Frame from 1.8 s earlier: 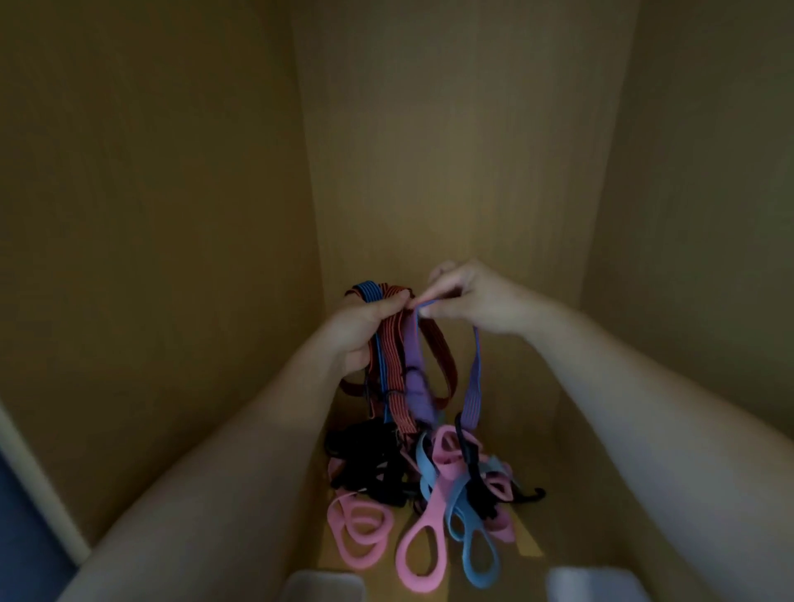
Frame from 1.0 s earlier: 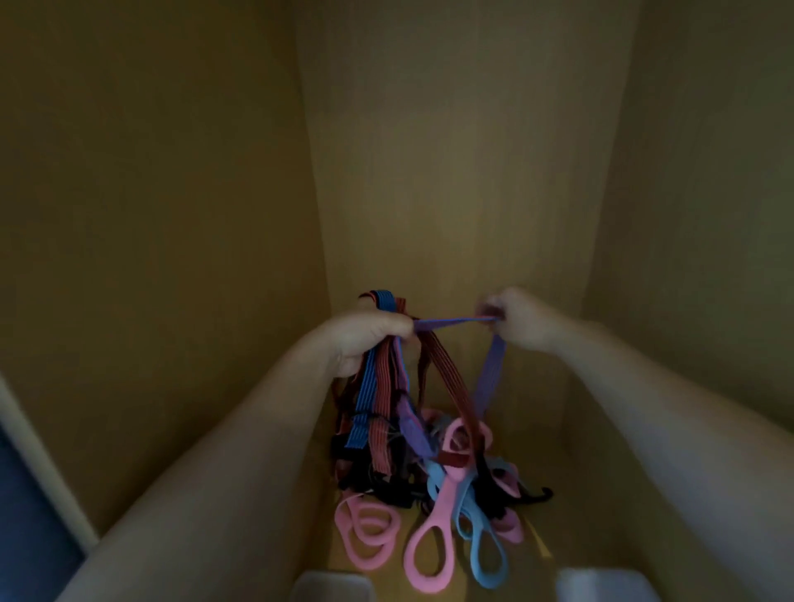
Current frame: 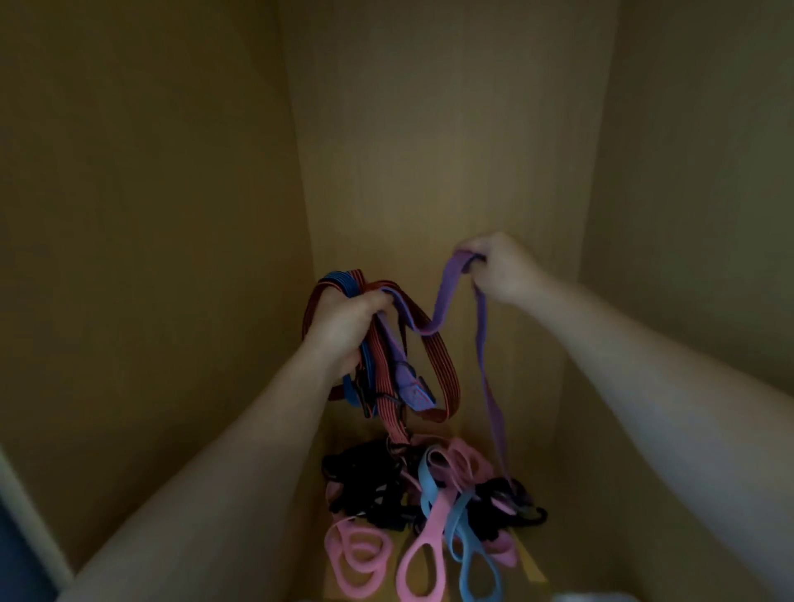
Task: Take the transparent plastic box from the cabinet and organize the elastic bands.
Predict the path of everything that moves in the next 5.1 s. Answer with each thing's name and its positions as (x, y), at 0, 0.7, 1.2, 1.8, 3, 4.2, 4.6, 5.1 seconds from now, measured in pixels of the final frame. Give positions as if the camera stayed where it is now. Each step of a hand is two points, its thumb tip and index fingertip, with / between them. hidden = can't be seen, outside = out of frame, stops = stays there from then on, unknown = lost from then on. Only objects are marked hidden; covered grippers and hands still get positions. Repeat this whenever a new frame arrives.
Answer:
bundle of red and blue striped elastic straps: (376, 348) (340, 333) (389, 381) (411, 390) (400, 423) (400, 453) (410, 470) (411, 470)
purple elastic strap: (452, 273) (439, 339) (452, 355) (451, 368) (453, 411) (446, 488) (447, 491) (444, 494)
left hand: (390, 298)/(383, 301) (350, 260)/(344, 268) (421, 334)/(419, 338) (445, 349)/(417, 358) (441, 369)/(401, 383) (440, 435)/(456, 415) (431, 463)/(451, 447) (430, 459)/(456, 435)
right hand: (474, 266)/(455, 274) (484, 359)/(489, 387) (432, 285)/(427, 298) (438, 281)/(427, 298) (452, 367)/(452, 366) (446, 476)/(433, 353) (442, 446)/(417, 393) (440, 441)/(420, 402)

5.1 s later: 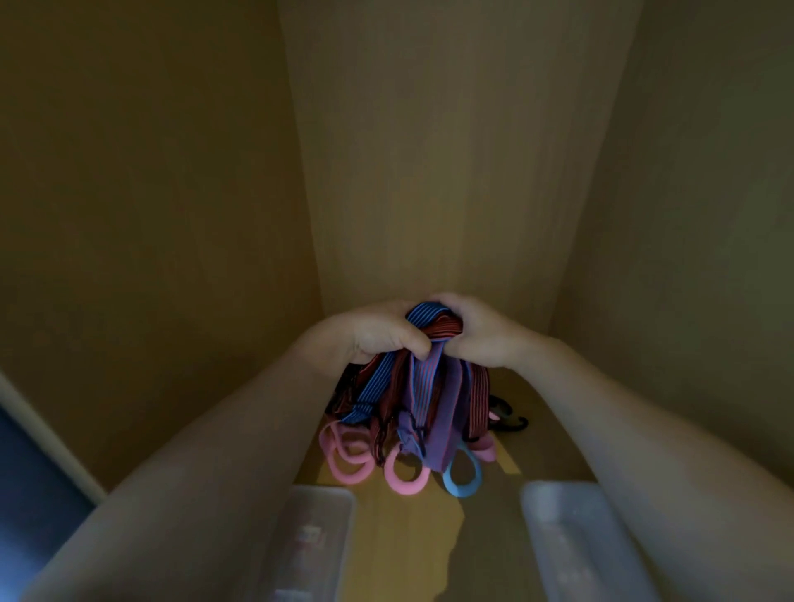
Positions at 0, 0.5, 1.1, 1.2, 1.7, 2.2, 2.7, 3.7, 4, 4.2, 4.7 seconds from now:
bundle of red and blue striped elastic straps: (403, 372) (430, 337) (474, 294) (474, 290) (482, 295) (525, 334) (513, 355) (510, 376) (530, 389) stops
purple elastic strap: (434, 395) (459, 353) (478, 320) (475, 312) (486, 291) (525, 319) (511, 343) (506, 372) stops
pink loop-ended resistance band: (406, 469) (406, 469) (406, 469) (406, 469) (406, 469) (406, 469) (406, 469) (406, 469) (406, 469) (406, 469) (416, 409)
left hand: (423, 361)/(449, 341) (460, 323)/(448, 291) (490, 326)/(488, 296) (488, 319)/(485, 294) (502, 304)/(502, 299) (525, 349)/(537, 353) (507, 389)/(505, 394) (464, 422)/(477, 414) (393, 425)/(400, 417) (391, 444)/(395, 433) (413, 441)/(408, 418)
right hand: (432, 348)/(414, 310) (460, 300)/(436, 276) (482, 289)/(472, 248) (473, 297)/(468, 259) (477, 348)/(489, 317) (529, 374)/(532, 365) (513, 391)/(529, 382) (501, 396)/(512, 386) (444, 407)/(434, 395) (424, 433)/(413, 405) (468, 435)/(468, 429)

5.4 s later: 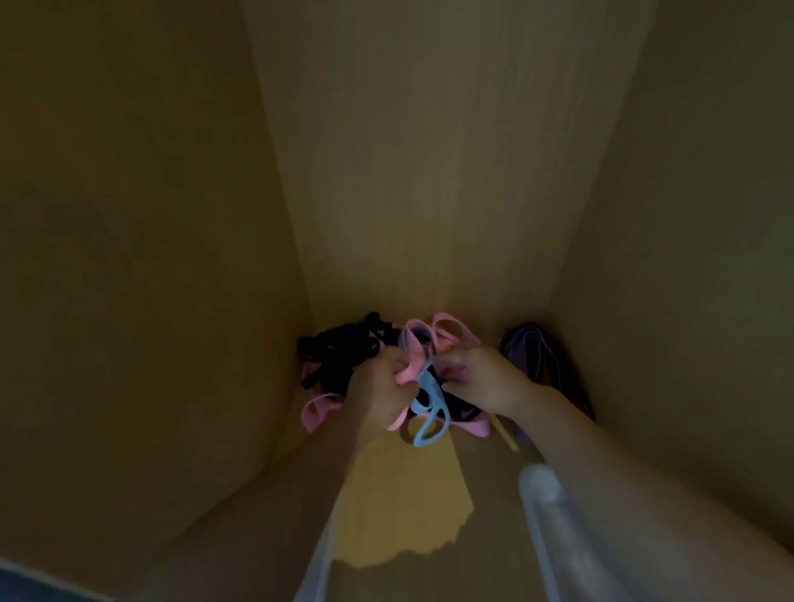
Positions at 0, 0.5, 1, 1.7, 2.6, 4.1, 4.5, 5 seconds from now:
pink loop-ended resistance band: (412, 366) (399, 358) (422, 300) (365, 330) (358, 348) (370, 272) (354, 278) (332, 268)
blue loop-ended resistance band: (431, 391) (431, 391) (431, 391) (431, 391) (413, 400) (371, 235) (354, 253) (341, 241)
blue loop-ended resistance band: (422, 379) (422, 379) (422, 379) (422, 379) (422, 379) (422, 379) (422, 390) (469, 189)
left hand: (408, 380)/(408, 362) (403, 323)/(391, 325) (370, 253)/(387, 252) (370, 202)/(372, 188) (356, 281)/(360, 275) (345, 124)/(359, 129) (328, 138)/(337, 143) (300, 134)/(315, 136)
right hand: (444, 385)/(428, 365) (415, 369)/(403, 318) (414, 238)/(406, 236) (414, 168)/(410, 181) (423, 416)/(433, 416) (395, 127)/(394, 143) (408, 365)/(388, 356) (473, 183)/(464, 171)

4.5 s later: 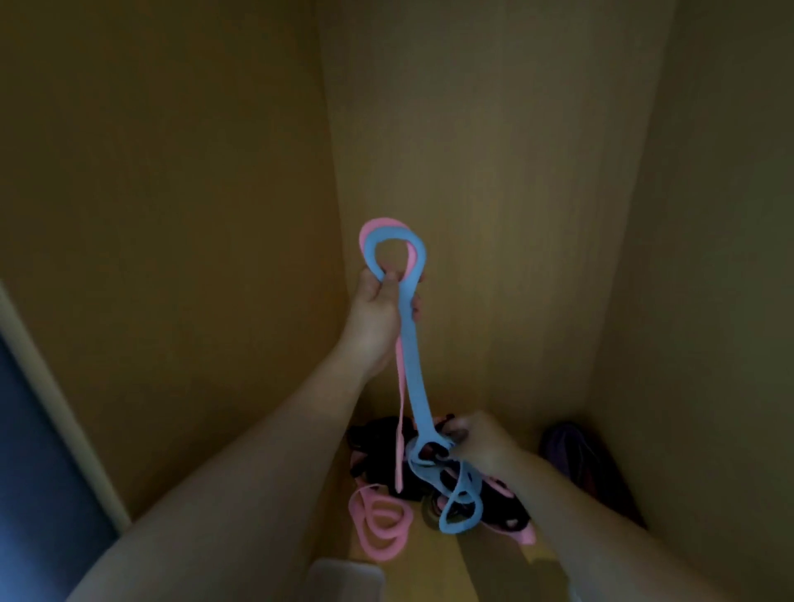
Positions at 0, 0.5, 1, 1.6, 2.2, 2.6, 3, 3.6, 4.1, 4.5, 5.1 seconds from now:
pink loop-ended resistance band: (401, 372) (383, 364) (397, 385) (399, 396) (409, 391) (431, 391) (432, 381) (384, 396) (407, 335) (392, 220) (416, 320)
blue loop-ended resistance band: (413, 360) (404, 351) (409, 352) (406, 338) (419, 372) (438, 384) (452, 380) (401, 384) (426, 333) (424, 193) (433, 291)
blue loop-ended resistance band: (460, 484) (498, 300) (436, 303) (415, 282) (446, 374) (450, 376) (444, 379) (397, 385) (428, 325) (430, 171) (435, 275)
pink loop-ended resistance band: (514, 469) (514, 469) (514, 469) (514, 469) (514, 469) (514, 469) (514, 469) (514, 469) (503, 442) (552, 290) (497, 277)
left hand: (390, 271)/(396, 275) (370, 268)/(381, 270) (400, 276)/(415, 281) (395, 277)/(408, 288) (410, 280)/(428, 280) (434, 286)/(450, 273) (452, 285)/(458, 281) (388, 295)/(404, 299) (396, 228)/(412, 234) (390, 53)/(409, 59) (421, 167)/(439, 182)
right hand: (447, 456)/(429, 446) (499, 298)/(492, 289) (438, 268)/(436, 263) (497, 314)/(477, 301) (446, 255)/(429, 239) (430, 258)/(431, 236) (434, 245)/(437, 220) (491, 436)/(491, 443) (505, 452)/(504, 454) (544, 226)/(527, 223) (477, 110)/(481, 101)

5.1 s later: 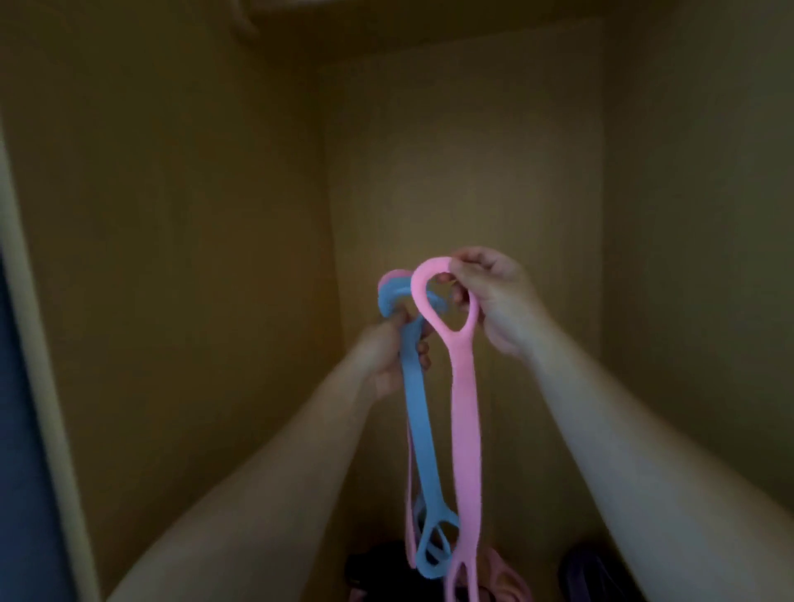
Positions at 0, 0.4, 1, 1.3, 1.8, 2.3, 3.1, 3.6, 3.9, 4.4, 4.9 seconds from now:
pink loop-ended resistance band: (409, 441) (423, 487) (367, 525) (367, 539) (368, 555) (371, 565) (375, 582) (372, 588) (376, 596) outside (384, 588)
blue loop-ended resistance band: (419, 422) (418, 403) (381, 462) (388, 501) (382, 501) (388, 512) (401, 521) (403, 521) (410, 533) (411, 545) (421, 524)
blue loop-ended resistance band: (417, 416) (418, 403) (381, 462) (383, 495) (372, 468) (376, 476) (380, 482) (380, 487) (388, 490) (391, 499) (397, 476)
pink loop-ended resistance band: (465, 422) (431, 446) (382, 474) (374, 480) (383, 481) (387, 497) (387, 506) (386, 510) (387, 518) (371, 531) (382, 508)
tangle of black hooked bungee cords: (397, 573) (397, 573) (397, 573) (397, 573) outside outside outside outside outside outside outside
left hand: (409, 303)/(425, 315) (393, 304)/(436, 320) (384, 328)/(392, 346) (369, 334)/(378, 353) (364, 354)/(378, 367) (366, 348)/(375, 364) (369, 359)/(381, 374) (374, 363)/(388, 377) (383, 373)/(395, 385) (388, 378)/(404, 387) (392, 359)/(407, 371)
right hand: (450, 266)/(451, 262) (423, 292)/(424, 294) (404, 578)/(381, 560) outside (450, 545)/(437, 532) (453, 564)/(454, 549) (484, 546)/(481, 521) (492, 556)/(490, 530) (488, 562)/(468, 535) (493, 556)/(481, 542) (503, 562)/(490, 543)

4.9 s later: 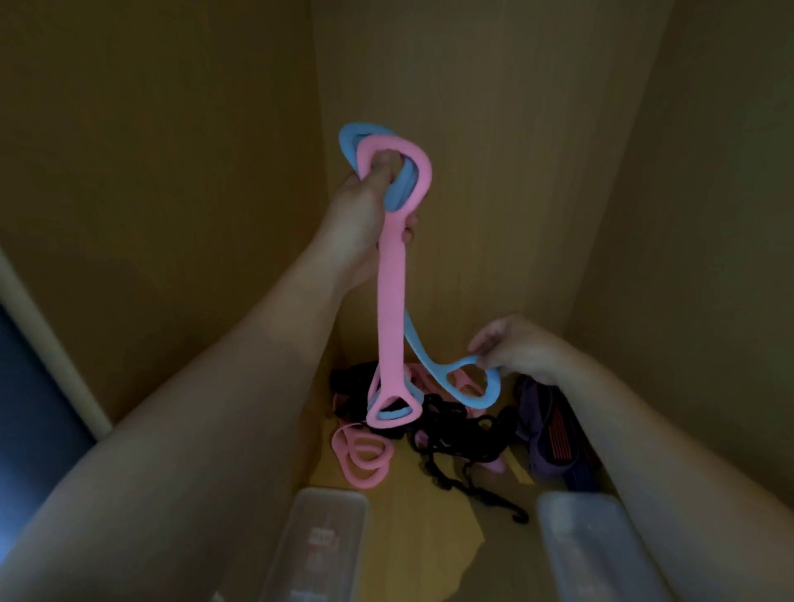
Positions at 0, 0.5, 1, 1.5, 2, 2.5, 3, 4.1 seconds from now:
pink loop-ended resistance band: (376, 379) hidden hidden hidden hidden (363, 369) (382, 312) hidden
blue loop-ended resistance band: (411, 333) (378, 359) (341, 426) (351, 429) (367, 382) (389, 328) (392, 261) (417, 340)
blue loop-ended resistance band: (391, 285) (371, 319) (324, 385) (333, 395) (352, 359) (380, 304) (391, 254) (413, 334)
pink loop-ended resistance band: (391, 285) (367, 309) (322, 379) (328, 389) (345, 347) (374, 298) (393, 242) (406, 315)
pair of pink loop-ended resistance bands: (362, 454) (362, 454) (362, 454) (360, 449) (420, 317) (462, 182) (499, 186) (394, 309)
left hand: (393, 154)/(410, 172) (407, 218)/(402, 214) (351, 268)/(339, 268) (349, 285)/(339, 286) (340, 213)/(352, 235) (373, 152)/(393, 188) (348, 65)/(414, 112) (442, 186)/(444, 185)
right hand: (480, 368)/(470, 355) (418, 416)/(414, 414) (393, 455)/(397, 455) (370, 457)/(347, 443) (425, 250)/(410, 251) (517, 46)/(511, 22) outside (407, 133)/(397, 107)

